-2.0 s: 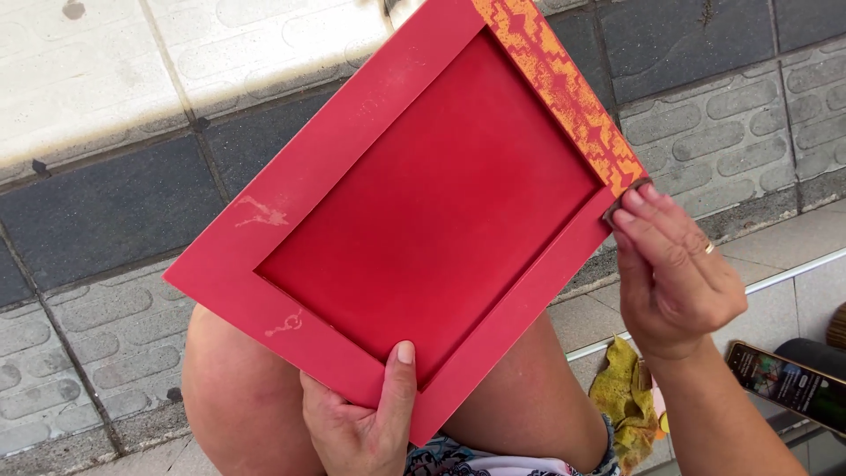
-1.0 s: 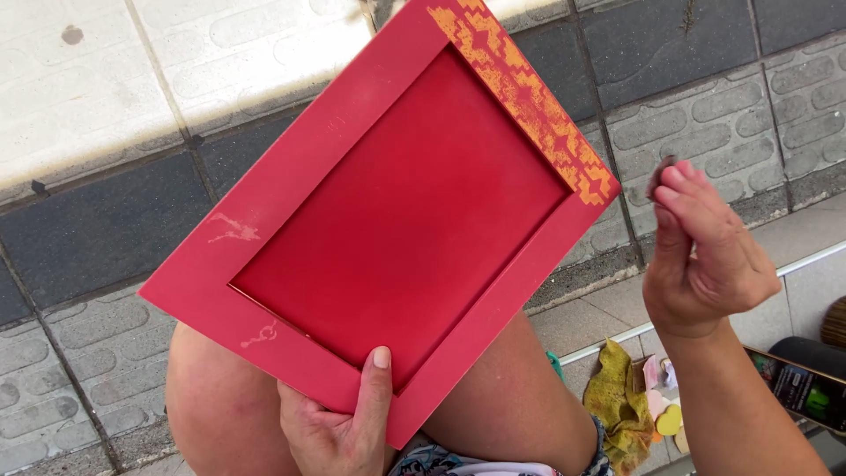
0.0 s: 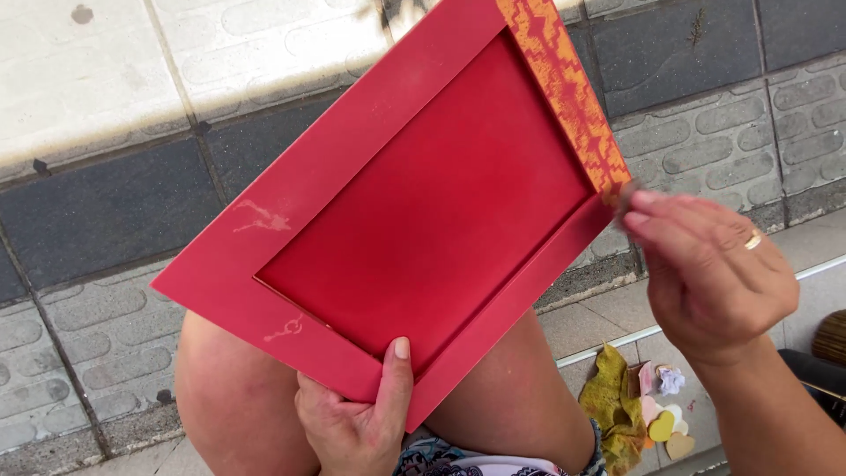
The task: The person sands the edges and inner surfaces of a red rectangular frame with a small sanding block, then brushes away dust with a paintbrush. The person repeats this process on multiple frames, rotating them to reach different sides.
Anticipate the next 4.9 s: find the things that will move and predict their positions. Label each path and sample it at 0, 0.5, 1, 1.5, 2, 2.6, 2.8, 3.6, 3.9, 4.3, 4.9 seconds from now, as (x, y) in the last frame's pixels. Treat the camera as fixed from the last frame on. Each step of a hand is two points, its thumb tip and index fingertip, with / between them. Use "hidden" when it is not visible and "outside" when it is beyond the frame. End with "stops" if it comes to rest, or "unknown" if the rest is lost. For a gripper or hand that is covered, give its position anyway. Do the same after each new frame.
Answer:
red frame with orange patterned side: (418, 209) (421, 213) (420, 222) (425, 226) (413, 226) (409, 229) (404, 229) (399, 239) (403, 239) (403, 240) (408, 235)
small dark sanding block: (624, 206) (572, 253) (606, 253) (595, 292) (580, 298) (537, 347) (532, 345) (476, 396) (476, 394) (429, 447) (456, 418)
left hand: (403, 349)/(362, 340) (405, 347)/(373, 338) (402, 349)/(371, 324) (400, 348)/(366, 319) (394, 350)/(360, 308) (392, 350)/(359, 308) (390, 351)/(355, 307) (384, 354)/(346, 307) (386, 357)/(345, 308) (383, 356)/(350, 311) (388, 354)/(359, 312)
right hand: (648, 221)/(635, 217) (580, 265)/(573, 250) (584, 247)/(560, 237) (583, 268)/(548, 258) (554, 285)/(528, 281) (513, 324)/(493, 309) (514, 319)/(489, 310) (457, 370)/(440, 351) (457, 370)/(439, 351) (420, 422)/(411, 393) (443, 392)/(428, 369)

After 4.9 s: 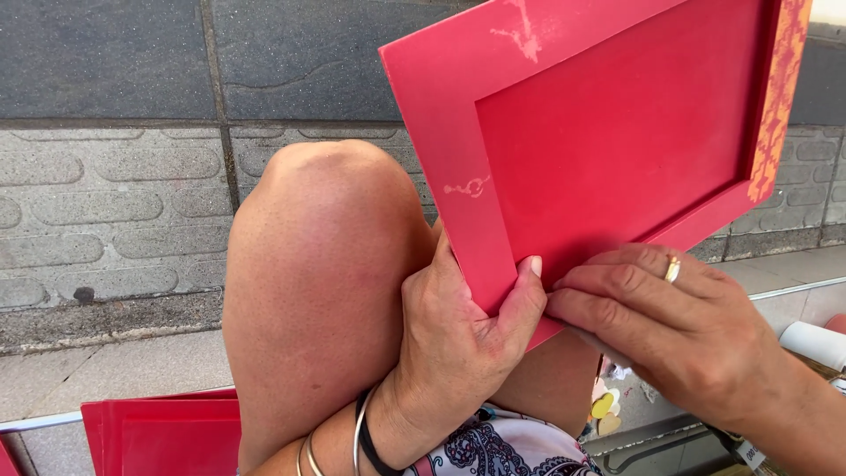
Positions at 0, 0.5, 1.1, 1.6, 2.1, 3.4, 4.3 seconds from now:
red frame with orange patterned side: (613, 130) (618, 127) (609, 141) (595, 137) (586, 149) (591, 137) (597, 132)
small dark sanding block: (595, 342) (655, 305) (699, 274) (704, 285) (748, 230) (691, 239) (635, 275)
left hand: (529, 264)/(492, 214) (531, 266)/(492, 225) (528, 266)/(494, 235) (525, 269)/(490, 235) (527, 276)/(479, 251) (527, 276)/(486, 257) (533, 275)/(494, 249)
right hand: (582, 315)/(558, 291) (634, 278)/(609, 257) (690, 244)/(661, 233) (694, 252)/(678, 235) (755, 212)/(757, 203) (697, 238)/(700, 221) (639, 293)/(631, 271)

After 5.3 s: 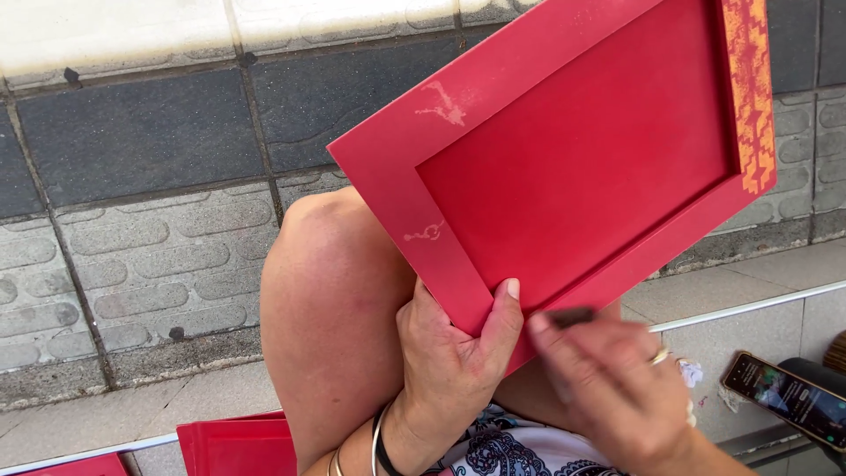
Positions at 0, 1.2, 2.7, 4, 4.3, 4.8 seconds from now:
red frame with orange patterned side: (576, 152) (529, 123) outside outside outside outside
small dark sanding block: (566, 324) (697, 333) hidden hidden hidden hidden
paintbrush with teal handle: hidden (579, 364) (530, 31) outside outside outside
left hand: (511, 289)/(475, 260) (495, 258)/(452, 191) outside outside outside outside
right hand: (559, 348)/(552, 317) (589, 396)/(596, 377) outside outside outside outside

